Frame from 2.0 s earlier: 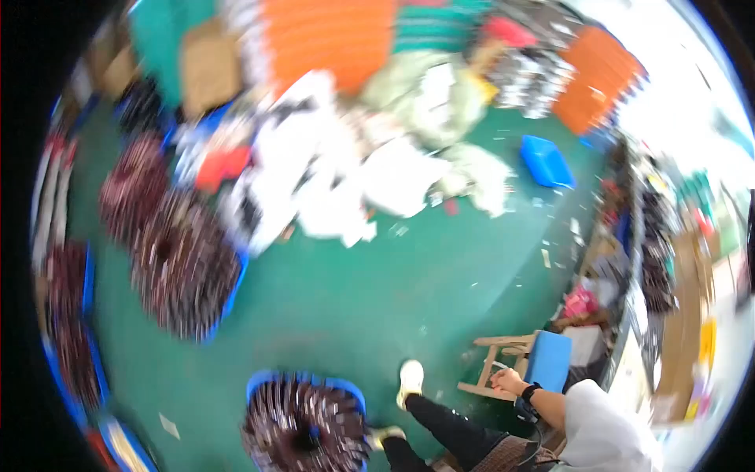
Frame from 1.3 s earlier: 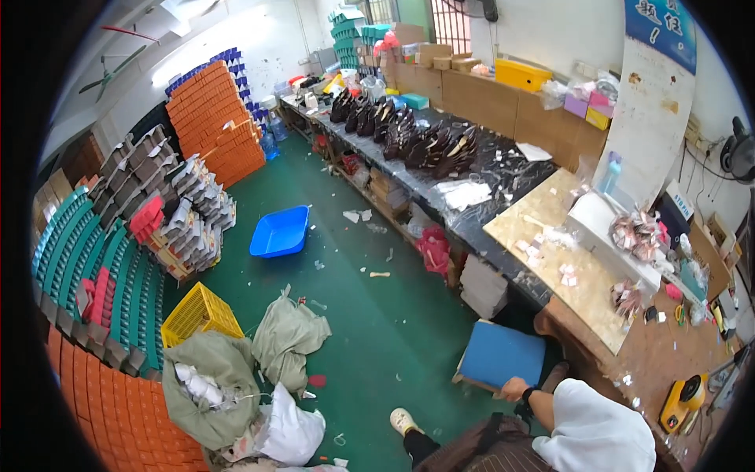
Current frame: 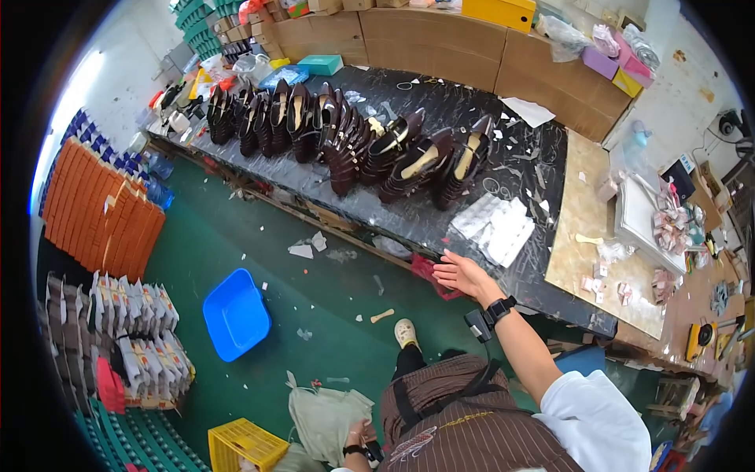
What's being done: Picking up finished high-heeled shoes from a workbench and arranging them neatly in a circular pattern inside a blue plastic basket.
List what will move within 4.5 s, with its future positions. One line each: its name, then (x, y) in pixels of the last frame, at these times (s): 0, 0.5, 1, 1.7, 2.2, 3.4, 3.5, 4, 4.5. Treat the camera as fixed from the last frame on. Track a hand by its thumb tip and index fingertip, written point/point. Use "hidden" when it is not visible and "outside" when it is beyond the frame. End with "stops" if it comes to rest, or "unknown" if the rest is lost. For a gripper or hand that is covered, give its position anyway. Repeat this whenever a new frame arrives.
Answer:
stack of burgundy shoes: (389, 147) (389, 147) (407, 161) (375, 173) (375, 169) (626, 378) (637, 383) (661, 380) (679, 331)
stack of burgundy shoes: (416, 166) (416, 166) (434, 179) (418, 180) (410, 200) outside outside (649, 467) (698, 401)
left hand: (365, 420)/(368, 420) (343, 207)/(344, 215) (385, 179)/(375, 186) (368, 211)/(372, 209) (386, 193)/(395, 194) (604, 378)/(597, 382) (615, 384)/(610, 388) (644, 387)/(639, 386) (667, 336)/(661, 340)
right hand: (449, 253)/(442, 261) (395, 181)/(403, 201) (406, 199)/(418, 203) (403, 210)/(426, 208) (400, 244)/(412, 227) outside outside (640, 470)/(639, 460) (690, 407)/(690, 398)

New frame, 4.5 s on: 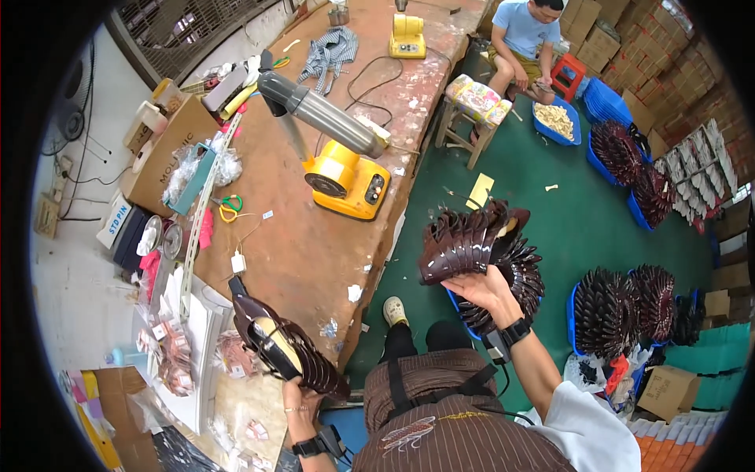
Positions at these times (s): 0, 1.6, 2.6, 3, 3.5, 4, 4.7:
stack of burgundy shoes: (289, 348) (312, 277) stops
stack of burgundy shoes: (470, 243) (400, 187) (371, 208) (375, 208) (414, 168) (385, 196) (480, 246)
left hand: (298, 374)/(308, 369) (371, 229)/(368, 225) (360, 256)/(349, 257) (361, 259)/(352, 259) (390, 208)/(385, 205) (361, 240)/(358, 237) (355, 301)/(347, 290)
right hand: (474, 254)/(451, 256) (422, 208)/(400, 215) (399, 219)/(379, 232) (402, 223)/(382, 235) unknown

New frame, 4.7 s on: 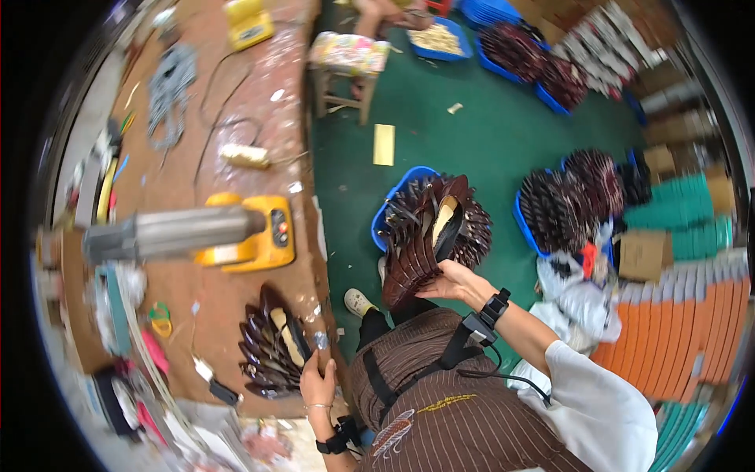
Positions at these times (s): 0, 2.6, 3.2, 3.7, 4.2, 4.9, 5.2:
stack of burgundy shoes: (274, 346) (274, 346) (274, 346) (274, 346) (274, 346) (286, 348) (289, 358)
stack of burgundy shoes: (425, 242) (475, 249) (475, 240) (457, 220) stops
left hand: (331, 362)/(316, 352) (449, 228)/(448, 223) (452, 228)/(451, 225) (423, 256)/(420, 254) (404, 338)/(396, 336) (304, 362)/(300, 377) (315, 370)/(308, 376)
right hand: (427, 266)/(413, 271) (442, 253)/(442, 254) (441, 240)/(441, 240) (437, 253)/(426, 253) (457, 286)/(455, 295) (311, 341)/(316, 342) (331, 358)/(318, 355)

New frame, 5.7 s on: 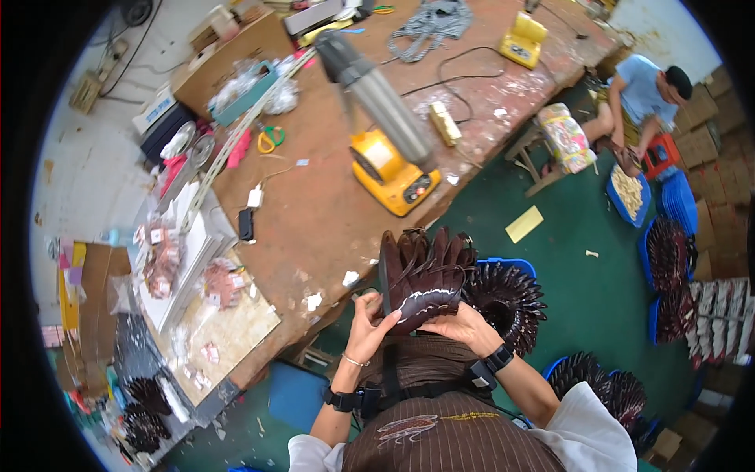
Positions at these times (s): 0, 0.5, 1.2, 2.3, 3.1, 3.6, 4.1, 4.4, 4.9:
stack of burgundy shoes: (425, 280) (495, 238) (488, 197) (463, 192) (425, 199) (401, 209) (422, 209) (469, 203) (468, 196)
left hand: (397, 314)/(377, 291) (452, 271)/(440, 253) (445, 241)/(439, 232) (423, 241)/(417, 236) (396, 263)/(389, 259) (381, 279)/(372, 278) (396, 274)/(387, 268) (433, 246)/(426, 234) (425, 242)/(419, 232)
right hand: (437, 295)/(420, 297) (497, 261)/(477, 259) (503, 229)/(481, 232) (485, 222)/(463, 227) (451, 228)/(434, 234) (430, 236)/(415, 242) (449, 241)/(431, 245) (490, 234)/(469, 236) (491, 235)/(467, 236)

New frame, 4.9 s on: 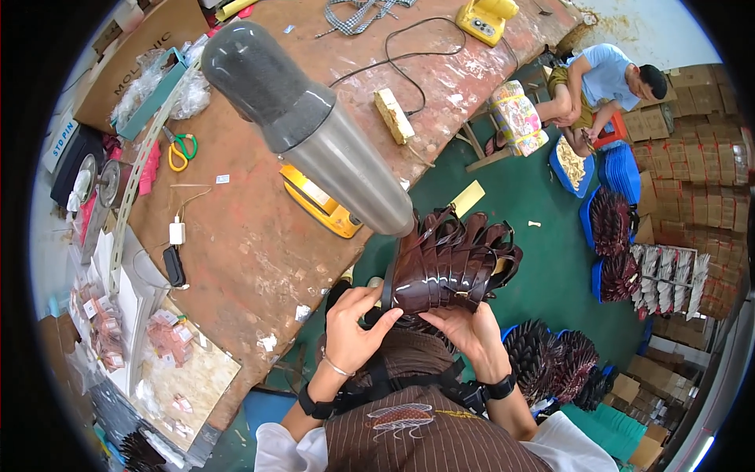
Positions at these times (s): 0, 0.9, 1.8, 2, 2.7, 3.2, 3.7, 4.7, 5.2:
stack of burgundy shoes: (451, 264) (446, 305) (431, 375) (414, 372) (415, 327) (418, 323) (427, 318) stops
left hand: (397, 311)/(386, 295) (406, 321)/(408, 309) (430, 396)/(449, 371) (419, 390)/(412, 369) (419, 313)/(405, 315) (425, 309)/(413, 311) (435, 309)/(431, 300) (387, 363)/(391, 353) (396, 413)/(389, 411)
right hand: (465, 283)/(436, 280) (444, 361)/(462, 328) (425, 384)/(421, 385) (416, 382)/(408, 375) (425, 334)/(418, 332) (429, 329)/(421, 331) (428, 330)/(424, 330) (407, 362)/(404, 360) (452, 337)/(454, 335)

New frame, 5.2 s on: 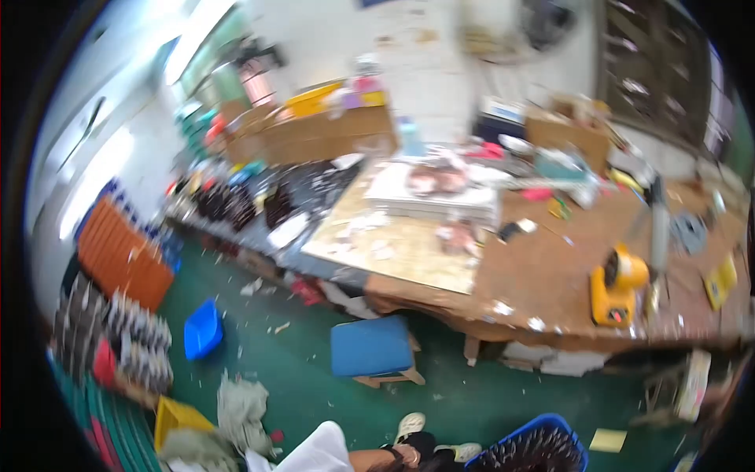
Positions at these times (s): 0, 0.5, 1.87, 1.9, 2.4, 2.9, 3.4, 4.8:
tall stack of burgundy shoes: (241, 208) (241, 208) (241, 208) (241, 208) (236, 211) (245, 211) (251, 219) (256, 234)
stack of burgundy shoes: hidden hidden (241, 202) (241, 202) (241, 202) (241, 202) (246, 208) (241, 218)
left hand: (420, 464)/(413, 460) (279, 443)/(284, 439) (140, 224)/(139, 214) (142, 219)/(141, 209) (165, 190)/(166, 180) (209, 205)/(213, 206) (244, 219)/(247, 221) (237, 219)/(242, 221)
right hand: outside (419, 412)/(418, 414) (241, 279)/(244, 279) (240, 274)/(244, 274) (232, 215)/(247, 212) (245, 216)/(251, 207) (242, 229)/(253, 227) (246, 247)/(252, 246)

